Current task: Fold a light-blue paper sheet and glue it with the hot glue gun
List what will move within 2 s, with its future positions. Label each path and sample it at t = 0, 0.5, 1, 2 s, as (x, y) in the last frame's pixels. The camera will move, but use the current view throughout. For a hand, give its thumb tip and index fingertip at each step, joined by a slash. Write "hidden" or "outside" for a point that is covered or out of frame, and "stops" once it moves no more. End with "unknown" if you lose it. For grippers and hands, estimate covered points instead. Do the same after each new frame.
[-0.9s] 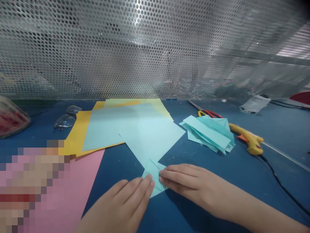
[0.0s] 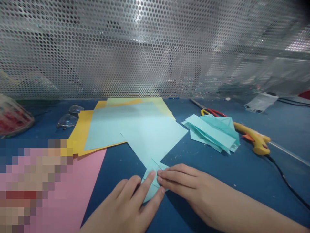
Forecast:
small folded light-blue paper: (156, 178) (155, 179) (156, 178) (222, 127)
left hand: (141, 205)/(160, 189) (145, 213)/(160, 190) (152, 207)/(158, 175) (134, 196)/(154, 172)
right hand: (183, 188)/(156, 183) (176, 193)/(152, 184) (179, 191)/(152, 181) (216, 124)/(216, 119)

